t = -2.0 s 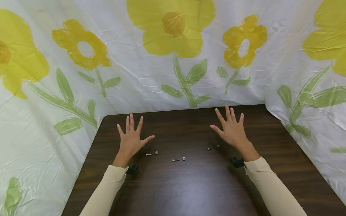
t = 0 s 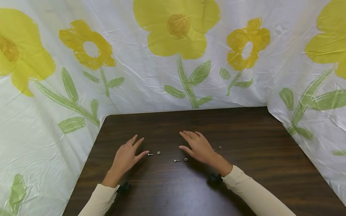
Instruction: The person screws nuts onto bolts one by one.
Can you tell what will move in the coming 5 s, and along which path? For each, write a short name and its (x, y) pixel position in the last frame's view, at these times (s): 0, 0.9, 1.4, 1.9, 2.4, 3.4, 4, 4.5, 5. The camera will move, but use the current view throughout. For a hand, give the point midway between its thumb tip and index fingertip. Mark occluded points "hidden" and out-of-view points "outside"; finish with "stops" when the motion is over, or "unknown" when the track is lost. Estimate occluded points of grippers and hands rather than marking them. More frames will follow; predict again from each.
silver bolt: (150, 155) (150, 155) (150, 155) (150, 155) (150, 155) (150, 155) (150, 154) (151, 151) (155, 148)
silver hex nut: (158, 153) (158, 153) (158, 153) (158, 153) (158, 153) (159, 152) (161, 150) (163, 149) (169, 143)
left hand: (143, 146) (145, 153) (145, 155) (146, 154) (147, 155) (146, 156) (146, 156) (148, 152) (151, 148)
right hand: (178, 140) (163, 151) (158, 154) (156, 154) (155, 154) (156, 154) (158, 153) (159, 149) (166, 144)

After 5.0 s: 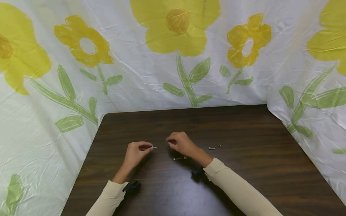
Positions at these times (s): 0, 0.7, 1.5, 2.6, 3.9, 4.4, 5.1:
silver bolt: (154, 147) (164, 145) (169, 141) (182, 137) (187, 135) (187, 134) (189, 135)
silver hex nut: (168, 142) (179, 141) (184, 139) (185, 137) (190, 134) (190, 134) (193, 135)
left hand: (150, 147) (161, 146) (164, 142) (177, 138) (182, 135) stops
right hand: (165, 142) (175, 141) (180, 140) (182, 138) (188, 136) (188, 135) (192, 131)

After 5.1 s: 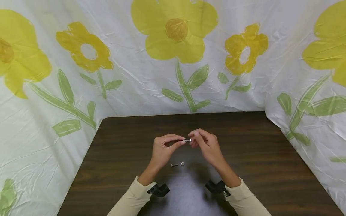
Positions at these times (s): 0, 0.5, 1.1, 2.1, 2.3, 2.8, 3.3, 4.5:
right hand: (190, 136) (187, 142) (188, 143) (186, 146) stops

